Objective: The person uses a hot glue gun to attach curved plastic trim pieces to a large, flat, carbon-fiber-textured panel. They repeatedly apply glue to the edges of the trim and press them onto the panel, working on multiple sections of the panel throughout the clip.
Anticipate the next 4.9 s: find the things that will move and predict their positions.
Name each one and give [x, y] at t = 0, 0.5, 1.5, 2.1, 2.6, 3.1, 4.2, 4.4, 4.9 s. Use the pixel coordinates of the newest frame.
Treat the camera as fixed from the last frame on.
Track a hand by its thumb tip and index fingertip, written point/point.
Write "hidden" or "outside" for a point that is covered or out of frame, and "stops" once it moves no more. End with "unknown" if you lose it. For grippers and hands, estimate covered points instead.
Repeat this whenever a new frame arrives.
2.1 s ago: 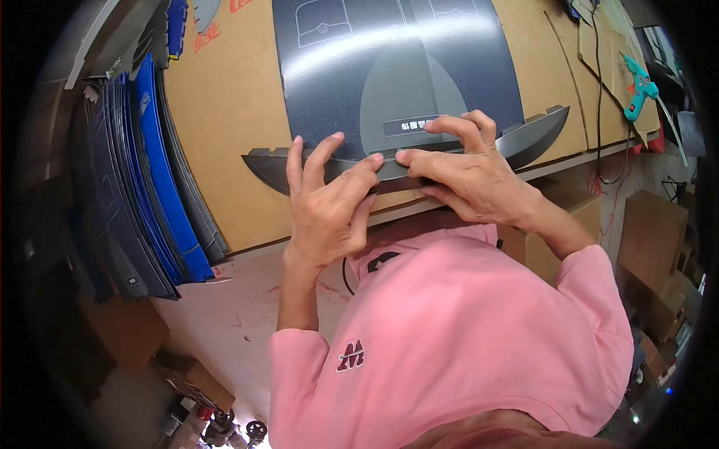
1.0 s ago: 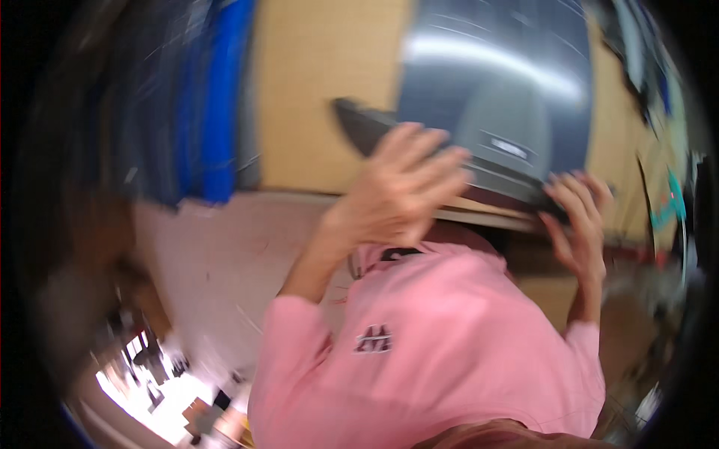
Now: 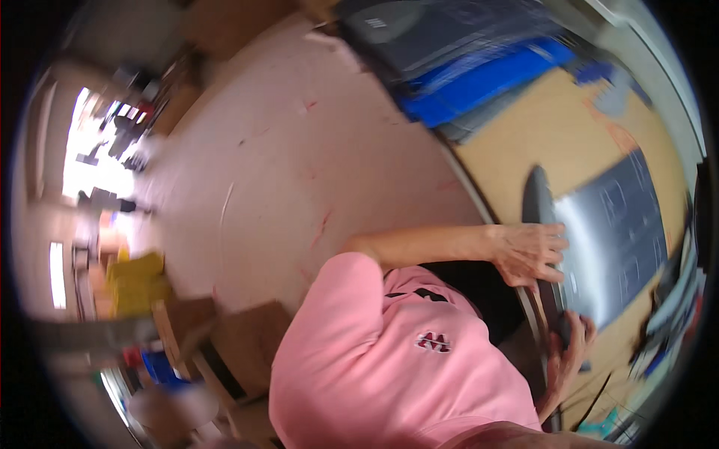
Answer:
left hand: [526, 289]/[550, 276] [530, 269]/[553, 282] [536, 275]/[548, 276] [533, 274]/[546, 275] [528, 271]/[544, 275] [521, 262]/[551, 273] [509, 209]/[538, 222] [511, 221]/[545, 233] [506, 216]/[541, 232]
right hand: [559, 338]/[571, 313] [561, 353]/[576, 336] [581, 324]/[597, 322] [587, 308]/[600, 300] [592, 300]/[607, 289] [588, 294]/[601, 280] stops

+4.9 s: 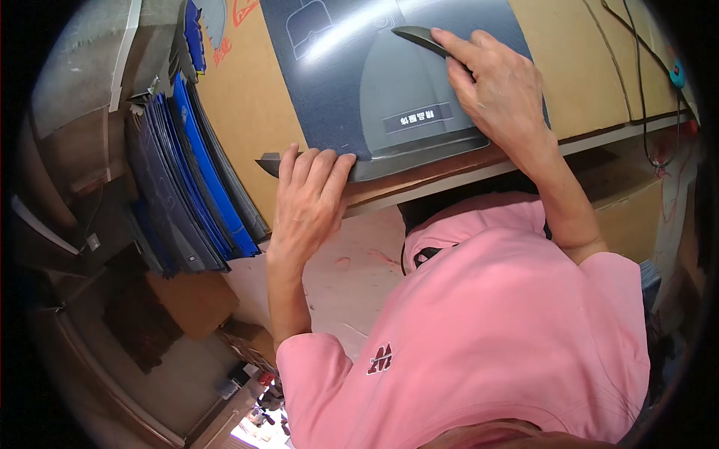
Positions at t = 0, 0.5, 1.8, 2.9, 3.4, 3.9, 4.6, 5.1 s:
dark gray curved trim strip: [425, 155] [421, 153] [422, 151] [426, 165] [437, 170] [437, 163] [420, 170] [415, 169]
left hand: [332, 194]/[350, 154] [332, 176]/[347, 156] [350, 89]/[348, 72] [377, 155]/[385, 110] [378, 132]/[368, 100] [369, 126]/[354, 102] [433, 206]/[354, 121] unknown
right hand: [455, 60]/[438, 34] [453, 64]/[441, 39] [448, 67]/[433, 39] [480, 108]/[436, 61] [494, 91]/[496, 62] unknown

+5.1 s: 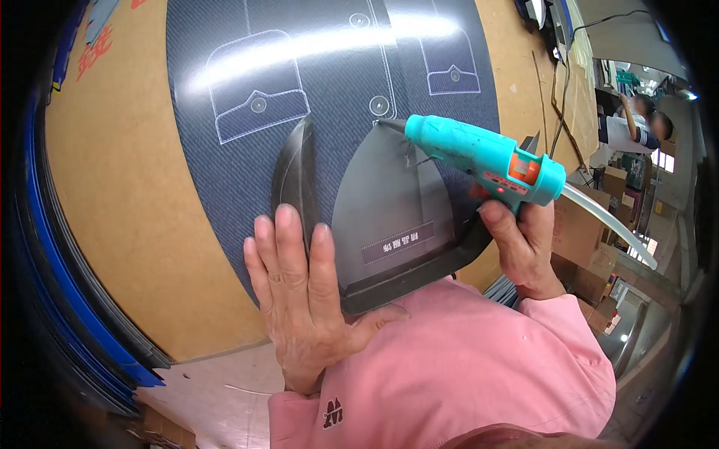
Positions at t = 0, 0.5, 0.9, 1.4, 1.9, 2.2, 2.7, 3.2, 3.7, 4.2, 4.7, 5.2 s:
teal hot glue gun: [485, 157] [494, 165] [483, 167] [468, 189] [473, 176] [461, 192] [468, 183] [453, 202] [438, 240] [443, 219] [452, 206] [429, 254]
right hand: [480, 212]/[481, 163] [484, 215]/[482, 168] [467, 204]/[469, 158] [450, 214]/[458, 171] [457, 210]/[463, 166] [448, 225]/[450, 184] [454, 212]/[463, 165] [451, 231]/[453, 181] [445, 249]/[446, 213] [449, 239]/[449, 187] [452, 229]/[453, 185] [443, 264]/[443, 217]

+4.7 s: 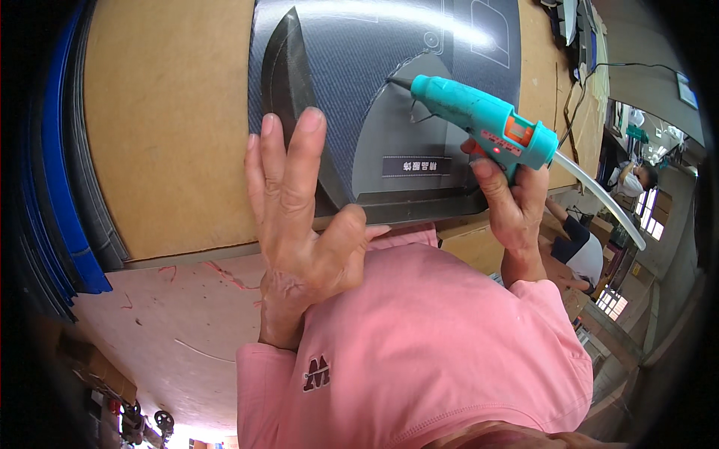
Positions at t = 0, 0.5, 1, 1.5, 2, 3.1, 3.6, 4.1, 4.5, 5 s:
dark gray curved trim strip: [418, 208] [414, 208] [413, 208] [412, 221] [398, 223] [410, 209] [420, 208] [415, 211] [420, 212] [422, 214]
teal hot glue gun: [485, 120] [463, 155] [460, 161] [453, 197] [441, 202] [442, 167] [484, 114] [474, 83] [475, 84] [470, 88]
left hand: [377, 211]/[341, 219] [380, 212]/[341, 221] [385, 217]/[345, 216] [365, 211]/[351, 229] [350, 212]/[345, 235] [382, 217]/[339, 217] [316, 140]/[248, 100] [305, 99]/[261, 45] [312, 97]/[271, 41] [322, 96]/[278, 37]
right hand: [470, 167]/[477, 129] [456, 201]/[464, 153] [456, 209]/[457, 161] [463, 243]/[456, 200] [450, 239]/[457, 185] [449, 199]/[457, 174] [481, 160]/[479, 115] [485, 135]/[457, 80] [488, 136]/[457, 89] [486, 142]/[454, 91]

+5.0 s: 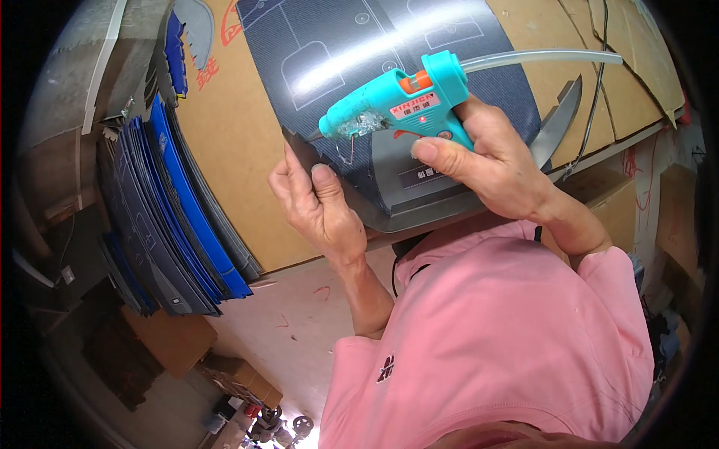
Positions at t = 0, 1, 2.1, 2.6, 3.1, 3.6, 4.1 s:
teal hot glue gun: [400, 104] [481, 75] [500, 71] [530, 61] [481, 57] [478, 50] [462, 40]
left hand: [320, 161]/[289, 135] [340, 150]/[304, 132] [369, 140]/[363, 113] [379, 123]/[370, 91] [386, 116]/[383, 84] [380, 109]/[378, 82] [386, 108]/[384, 85]
right hand: [418, 145]/[406, 107] [489, 119]/[479, 88] [507, 108]/[495, 89] [536, 102]/[525, 85] [498, 88]/[486, 57] [494, 80]/[483, 43] [476, 70]/[468, 33]

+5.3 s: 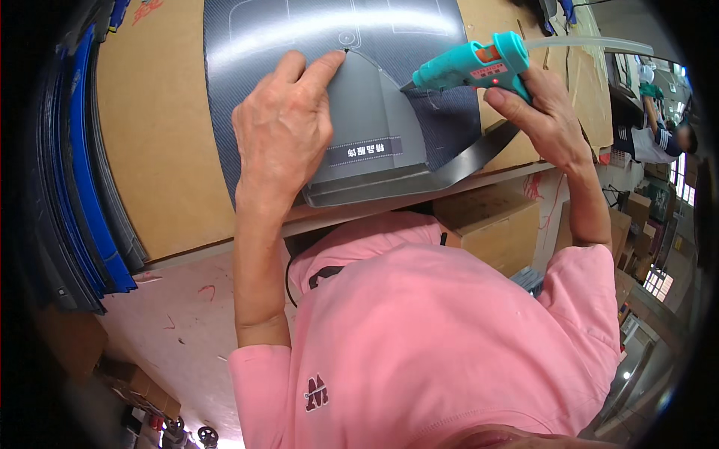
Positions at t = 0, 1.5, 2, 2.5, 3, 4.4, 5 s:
teal hot glue gun: [474, 67] [495, 88] [494, 107] [492, 140] [496, 147] [539, 93] [574, 157]
left hand: [322, 80]/[336, 56] [317, 82]/[333, 60] [319, 79]/[335, 59] [318, 76]/[334, 54] [319, 76]/[336, 53] [338, 66]/[325, 51] [493, 151]/[493, 128]
right hand: [488, 92]/[482, 60] [507, 116]/[496, 86] [508, 131]/[499, 100] [513, 167]/[508, 123] [513, 176]/[511, 135] [537, 125]/[538, 88] [567, 181]/[577, 159]

